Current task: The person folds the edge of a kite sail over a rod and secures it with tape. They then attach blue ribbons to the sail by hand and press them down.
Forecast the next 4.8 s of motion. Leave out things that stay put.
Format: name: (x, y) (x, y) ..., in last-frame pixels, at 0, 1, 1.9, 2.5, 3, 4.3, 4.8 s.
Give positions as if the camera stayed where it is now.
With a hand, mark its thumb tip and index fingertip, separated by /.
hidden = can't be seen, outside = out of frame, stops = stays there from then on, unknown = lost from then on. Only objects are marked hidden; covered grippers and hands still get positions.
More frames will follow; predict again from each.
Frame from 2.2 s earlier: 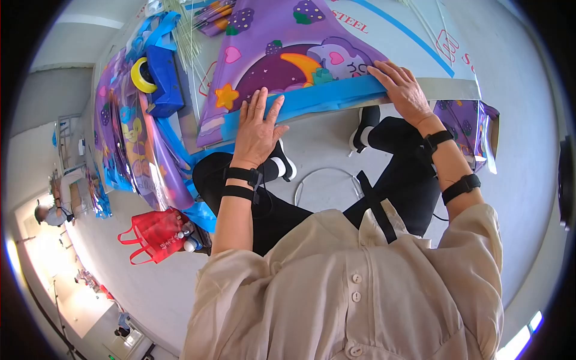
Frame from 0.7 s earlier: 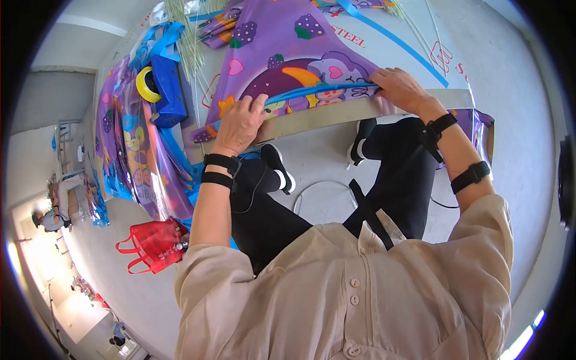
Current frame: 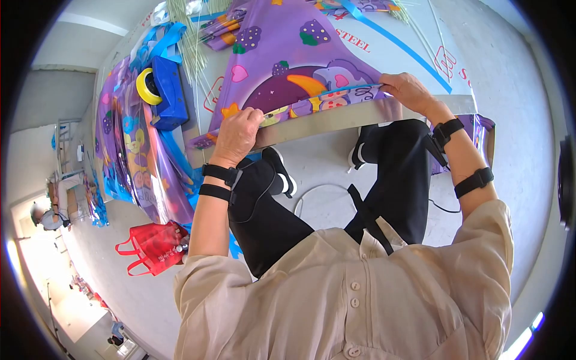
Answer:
thin pale kite rod: hidden hidden hidden (185, 86) (291, 107) (282, 110) (285, 108)
left hand: (262, 120)/(259, 115) (279, 101)/(277, 100) (317, 127)/(312, 95) (189, 115)/(184, 110) (222, 135)/(227, 129) (153, 115)/(155, 116) (157, 127)/(155, 130)
right hand: (382, 88)/(385, 87) (384, 81)/(385, 76) (319, 125)/(313, 97) (315, 134)/(314, 97) stops

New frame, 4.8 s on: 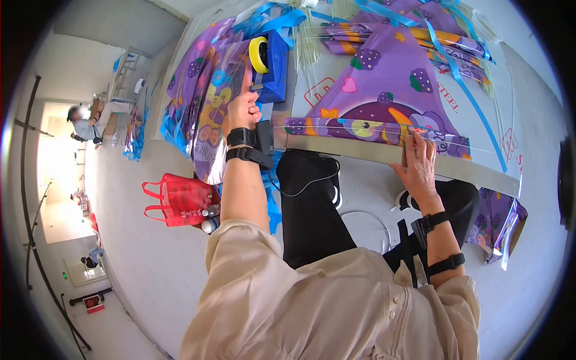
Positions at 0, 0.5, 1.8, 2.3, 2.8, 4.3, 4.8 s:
purple cartoon kite sail: (388, 93) (393, 95) (408, 96) (416, 93) (412, 86) (420, 75) (428, 100)
thin pale kite rod: (380, 131) (384, 131) (402, 134) (404, 132) (402, 130) hidden hidden
left hand: (254, 93)/(251, 95) (257, 107)/(251, 111) (393, 133)/(377, 131) (390, 145)/(390, 127) (376, 128)/(381, 119) (378, 118)/(380, 111) (334, 127)/(339, 116)

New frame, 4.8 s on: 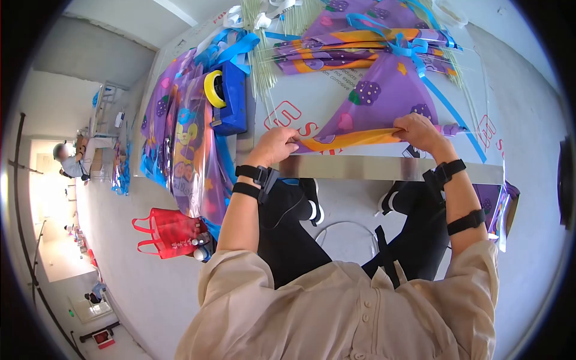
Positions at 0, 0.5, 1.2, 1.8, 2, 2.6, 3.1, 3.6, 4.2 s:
purple cartoon kite sail: (383, 110) (398, 119) (427, 91) (473, 13) (427, 15) (342, 37) (349, 30) stops
purple cartoon kite sail: (191, 148) (191, 148) (191, 148) (191, 148) (191, 148) (189, 136) (190, 137) (193, 136) (199, 147)
left hand: (295, 151)/(299, 139) (358, 137)/(360, 127) (389, 77)/(391, 74) (292, 76)/(294, 61) (290, 131)/(295, 120) (210, 152)/(202, 149) (164, 160)/(163, 161) (163, 159)/(162, 160) (169, 157)/(168, 157)
right hand: (396, 133)/(399, 130) (398, 132)/(401, 127) (466, 113)/(467, 108) unknown

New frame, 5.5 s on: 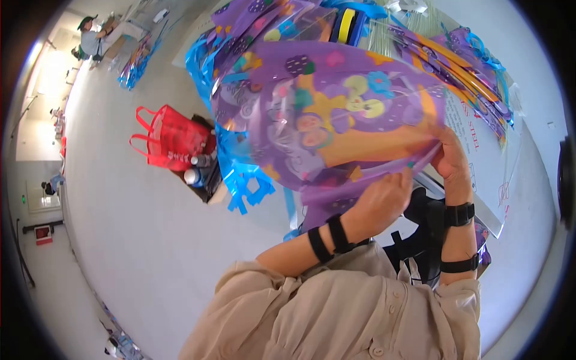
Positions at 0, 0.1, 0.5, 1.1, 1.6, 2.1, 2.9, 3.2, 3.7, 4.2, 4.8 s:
purple cartoon kite sail: (347, 117) (354, 131) (432, 144) (530, 168) (532, 217) (532, 226) hidden (535, 301) hidden hidden hidden
blue ribbon tails: (290, 207) (290, 207) (340, 220) (470, 247) (466, 268) (468, 274) (482, 310) (477, 292) (469, 266) (456, 247) (463, 223)
left hand: (399, 192)/(403, 169) (410, 206)/(411, 183) (444, 50)/(461, 8) unknown
right hand: (435, 120)/(423, 113) (430, 131)/(430, 123) (497, 148)/(493, 137) (560, 182)/(557, 182) (558, 185)/(556, 180) unknown

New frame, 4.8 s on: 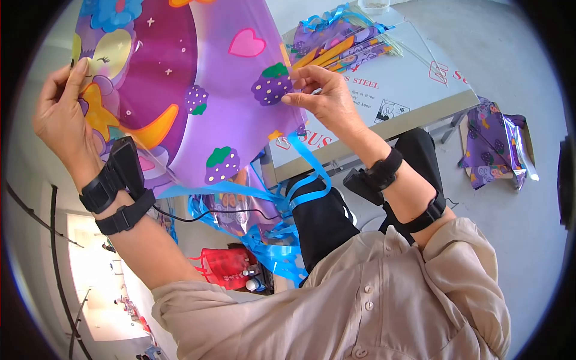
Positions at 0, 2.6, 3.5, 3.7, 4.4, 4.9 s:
purple cartoon kite sail: (184, 90) (353, 84) (323, 127) (322, 129) (334, 113) (335, 107)
blue ribbon tails: (301, 175) outside hidden hidden (427, 82) (435, 81)
left hand: (82, 64)/(77, 63) (366, 121)/(373, 119) (326, 147)/(323, 143) (343, 165)/(333, 141) (340, 169)/(339, 142) (407, 98)/(406, 84)
right hand: (280, 102)/(289, 81) outside (296, 85)/(297, 84) (295, 82)/(295, 80) (381, 137)/(385, 111) (394, 128)/(401, 104)

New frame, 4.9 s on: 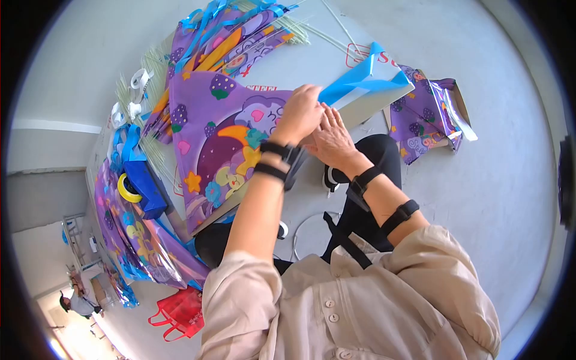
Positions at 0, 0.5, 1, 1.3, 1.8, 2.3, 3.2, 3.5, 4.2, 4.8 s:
purple cartoon kite sail: (225, 139) (226, 138) (215, 121) (214, 132) (221, 137) (219, 144) (223, 144) (216, 146) stops
blue ribbon tails: (360, 79) (369, 74) (301, 104) (265, 131) (258, 151) (248, 152) (256, 152) (257, 153) (255, 147) (254, 154)
left hand: (320, 106)/(317, 86) (351, 81)/(352, 74) (235, 139)/(236, 129) (211, 180)/(212, 170) (219, 188)/(221, 186) (203, 183)/(204, 182) (204, 185)/(206, 183) (213, 186)/(214, 186) (229, 199)/(215, 180) (226, 199)/(215, 183)
right hand: (306, 145)/(313, 113) (309, 142)/(306, 113) (314, 144)/(313, 111) (314, 144)/(312, 115) (312, 143)/(312, 118) (313, 139)/(308, 116) (312, 136)/(316, 103) (314, 120)/(314, 100) (227, 181)/(217, 177) (296, 106)/(282, 96)

